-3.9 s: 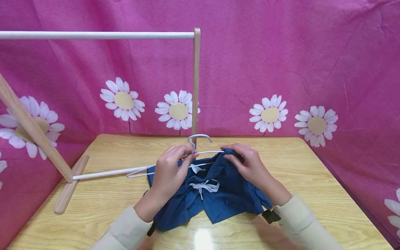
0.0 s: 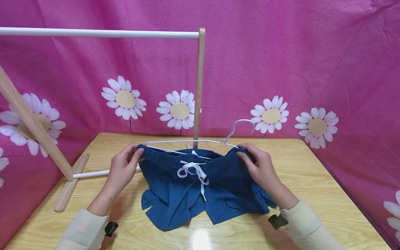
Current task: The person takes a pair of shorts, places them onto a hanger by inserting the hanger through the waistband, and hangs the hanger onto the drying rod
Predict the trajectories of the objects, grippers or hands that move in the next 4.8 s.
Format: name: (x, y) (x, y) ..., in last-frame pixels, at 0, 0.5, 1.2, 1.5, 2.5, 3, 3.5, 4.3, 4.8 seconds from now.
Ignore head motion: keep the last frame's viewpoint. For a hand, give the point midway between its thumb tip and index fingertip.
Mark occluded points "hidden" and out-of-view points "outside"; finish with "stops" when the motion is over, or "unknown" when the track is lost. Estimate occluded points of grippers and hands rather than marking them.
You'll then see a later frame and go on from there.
white wire clothes hanger: (223, 144) (222, 147) (225, 148) (220, 149) (217, 145) (213, 145) (210, 145) (204, 143) (207, 139)
left hand: (149, 147) (154, 149) (153, 149) (159, 154) (184, 147) (193, 146) (196, 147) (186, 146) (173, 146)
right hand: (237, 149) (236, 152) (238, 152) (236, 151) (234, 148) (230, 147) (228, 146) (235, 148) (241, 147)

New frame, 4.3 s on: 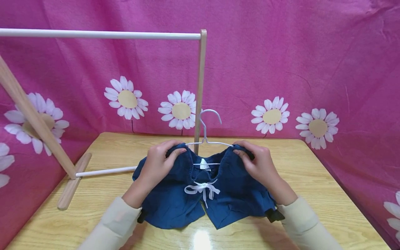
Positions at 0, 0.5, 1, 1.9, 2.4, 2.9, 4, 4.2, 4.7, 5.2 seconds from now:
dark blue shorts with white drawstring: (205, 189) (204, 188) (204, 186) (204, 182) (205, 182) (202, 181) (185, 186) (179, 186) (167, 177) (139, 164)
white wire clothes hanger: (205, 143) (208, 138) (202, 137) (209, 132) (208, 131) (205, 129) (190, 127) (184, 127) (171, 113) (133, 95)
left hand: (187, 146) (175, 145) (169, 145) (157, 146) (158, 146) (159, 143) (143, 139) (135, 138) (120, 128) (80, 117)
right hand: (235, 148) (241, 147) (248, 148) (257, 150) (255, 146) (254, 146) (246, 149) (246, 151) (250, 155) (248, 157)

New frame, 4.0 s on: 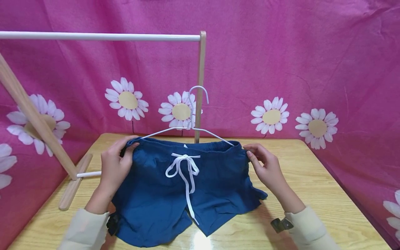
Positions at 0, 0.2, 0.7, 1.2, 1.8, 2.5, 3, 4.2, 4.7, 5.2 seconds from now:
dark blue shorts with white drawstring: (186, 186) (180, 186) (167, 177) (139, 164) (122, 156) (120, 139) (128, 137) (142, 138) (147, 136) (147, 134)
white wire clothes hanger: (190, 128) (184, 127) (171, 114) (134, 96) (111, 84) (101, 67) (112, 70) (136, 77) (140, 76) (140, 74)
left hand: (143, 139) (136, 138) (121, 129) (81, 118) (56, 112) (52, 105) (68, 107) (100, 115) (109, 115) (111, 114)
right hand: (246, 149) (246, 151) (249, 155) (247, 157) (247, 158) (243, 163) (245, 166) (243, 170) stops

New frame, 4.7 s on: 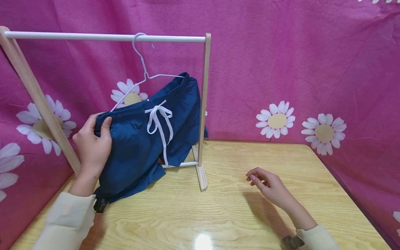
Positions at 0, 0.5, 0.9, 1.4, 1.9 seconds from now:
dark blue shorts with white drawstring: (152, 138) (152, 135) (152, 137) (144, 139) (140, 138)
white wire clothes hanger: (147, 78) (147, 77) (147, 77) (142, 77) (139, 76)
left hand: (115, 116) (117, 116) (118, 116) (102, 114) (87, 119)

